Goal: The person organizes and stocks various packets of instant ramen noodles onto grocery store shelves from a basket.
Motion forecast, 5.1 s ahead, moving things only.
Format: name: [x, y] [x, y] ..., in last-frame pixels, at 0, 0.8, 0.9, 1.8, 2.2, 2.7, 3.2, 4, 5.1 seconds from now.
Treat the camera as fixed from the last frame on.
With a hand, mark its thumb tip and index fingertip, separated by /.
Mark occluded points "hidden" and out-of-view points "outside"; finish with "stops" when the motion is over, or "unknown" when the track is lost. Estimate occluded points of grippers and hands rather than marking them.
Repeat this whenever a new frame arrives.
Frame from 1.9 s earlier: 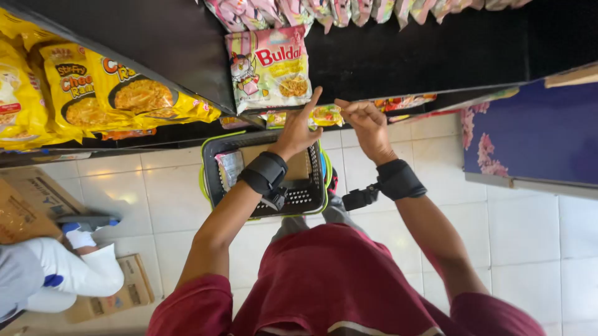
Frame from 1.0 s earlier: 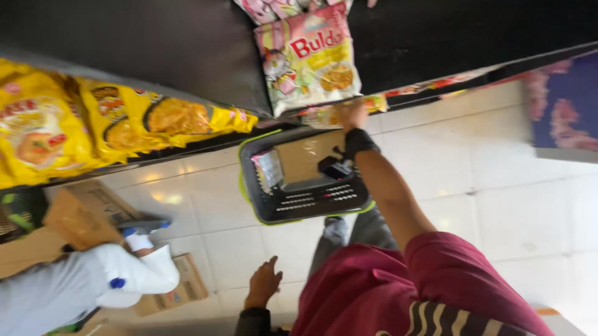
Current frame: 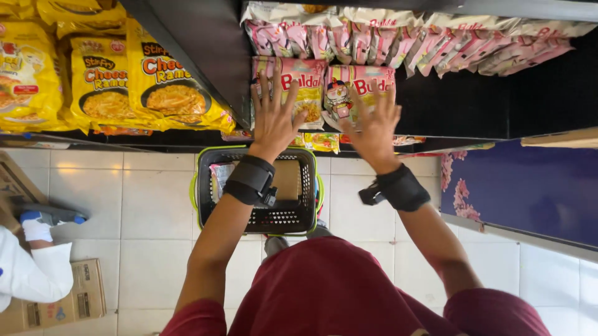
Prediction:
pink Buldak ramen packet: [360, 96] [349, 115] stops
pink Buldak ramen packet: [221, 180] [221, 180] [221, 180] [244, 227] [312, 210] [412, 107] [420, 105] [424, 102] [424, 102]
left hand: [306, 112]/[294, 80] [193, 290]/[181, 283] [181, 335]/[168, 332] [198, 250]/[194, 233] [286, 219]/[284, 190] [359, 125]/[348, 92] [364, 122]/[354, 85] [307, 131]/[296, 104] [254, 212]/[255, 207]
right hand: [347, 115]/[362, 83] [260, 208]/[256, 205] [252, 202]/[245, 197] [237, 234]/[241, 228] [314, 236]/[328, 203] [439, 108]/[457, 90] [392, 134]/[398, 105] [395, 133]/[405, 106] [461, 161]/[487, 147]

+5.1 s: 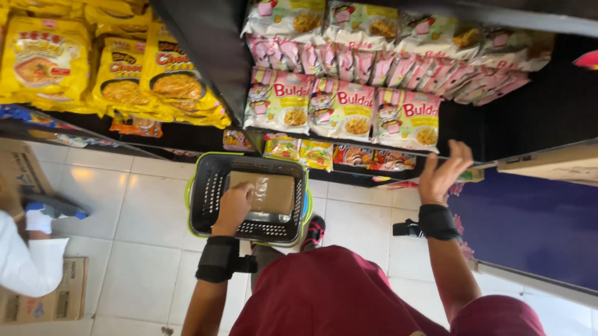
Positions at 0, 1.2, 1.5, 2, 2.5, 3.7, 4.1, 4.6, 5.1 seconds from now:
stack of yellow stir-fry cheese ramen packets: [179, 75] [179, 75] [179, 75] [179, 75] [206, 51] [190, 110] [227, 177] [269, 169] [282, 163]
left hand: [252, 192]/[253, 188] [198, 299]/[188, 285] [161, 284]/[146, 274] [131, 165]/[117, 140] [165, 82]/[156, 26] [154, 162]/[146, 107] [204, 204]/[217, 167] [262, 174]/[256, 149] [265, 174]/[259, 160]
right hand: [431, 153]/[450, 140] [350, 236]/[350, 234] [332, 223]/[331, 222] [257, 163]/[256, 164] [221, 98]/[223, 100] [216, 139]/[214, 127] [261, 186]/[249, 175] [291, 164]/[288, 178] [278, 171]/[287, 158]

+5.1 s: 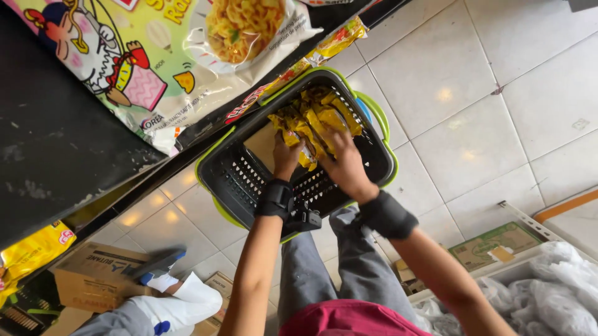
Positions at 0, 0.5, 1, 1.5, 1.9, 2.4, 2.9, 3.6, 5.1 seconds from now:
stack of yellow stir-fry cheese ramen packets: [315, 126] [322, 149] stops
stack of yellow stir-fry cheese ramen packets: [33, 250] [33, 250] [65, 137] [155, 148] [198, 211] [271, 201] [274, 170] [285, 144] [285, 144]
left hand: [303, 140]/[282, 125] [284, 143]/[267, 129] [82, 251]/outside [142, 291]/[52, 295] [199, 320]/[146, 317] [265, 227]/[246, 203] [266, 172]/[261, 171] [250, 214]/[244, 190] outside
right hand: [320, 156]/[321, 131] [349, 231]/[345, 214] [178, 142]/[175, 131] [255, 143]/[218, 129] [249, 204]/[204, 204] [287, 204]/[276, 194] [286, 209]/[291, 183] [215, 181]/[205, 162] unknown

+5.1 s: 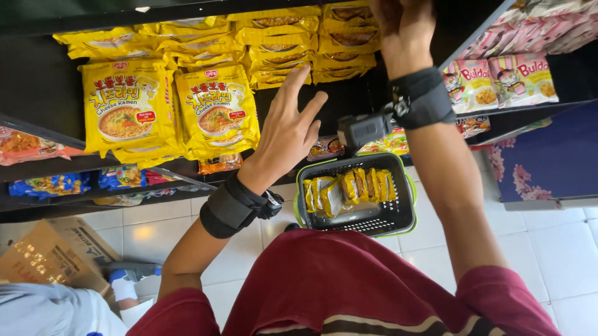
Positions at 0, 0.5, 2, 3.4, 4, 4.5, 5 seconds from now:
stack of yellow stir-fry cheese ramen packets: [350, 21] [397, 14] [356, 144] [339, 97] [347, 93] [337, 101] [348, 146]
left hand: [316, 121]/[323, 93] [372, 40]/outside [355, 175]/[340, 126] [325, 134]/[307, 85] [323, 131]/[302, 82] [322, 130]/[307, 86] [342, 158]/[328, 107]

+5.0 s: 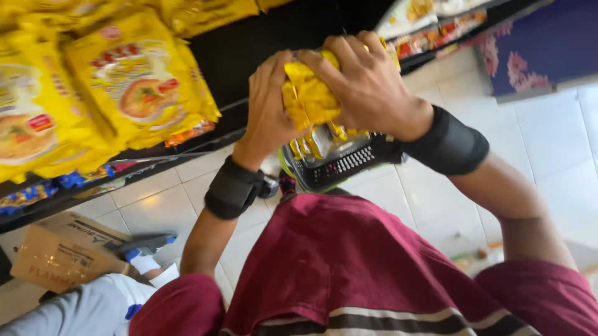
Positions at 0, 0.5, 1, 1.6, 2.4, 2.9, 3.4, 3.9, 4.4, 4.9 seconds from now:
stack of yellow stir-fry cheese ramen packets: [322, 89] [380, 157] [398, 150] [366, 161] [383, 158] [319, 213] [365, 183] [427, 153] [383, 146] [382, 152]
left hand: [315, 110]/[286, 48] [322, 111]/[320, 57] [285, 116]/[278, 63] [284, 119]/[279, 73] [365, 132]/[360, 119] [287, 182]/[300, 163] [341, 164]/[341, 137] [323, 188]/[316, 172] [323, 187]/[315, 169] [317, 210]/[308, 194]
right hand: [331, 108]/[304, 46] [381, 164]/[396, 130] [404, 151]/[413, 135] [367, 165]/[376, 139] [395, 153]/[373, 119] [328, 189]/[288, 142] [380, 171]/[349, 131] [439, 153]/[437, 142] [380, 150]/[385, 122] [386, 166]/[368, 142]

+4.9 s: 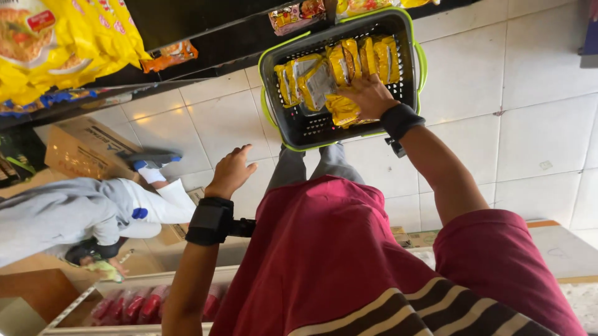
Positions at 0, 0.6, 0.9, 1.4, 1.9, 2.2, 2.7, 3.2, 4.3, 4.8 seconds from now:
stack of yellow stir-fry cheese ramen packets: [348, 107] [364, 108] [382, 108] [367, 112] [367, 112] [367, 112] [367, 112] [367, 112] [367, 112] hidden
stack of yellow stir-fry cheese ramen packets: outside outside outside outside outside outside outside outside outside [327, 51]
left hand: [255, 165]/[250, 146] [250, 171]/[243, 153] [251, 175]/[243, 155] [257, 145]/[251, 124] [237, 150]/[230, 134] [240, 145]/[234, 130] [231, 117]/[225, 90] outside outside [300, 50]/[322, 47]
right hand: [356, 124]/[337, 92] [374, 114]/[355, 92] [389, 106]/[377, 91] outside outside outside outside outside outside [416, 74]/[375, 46]

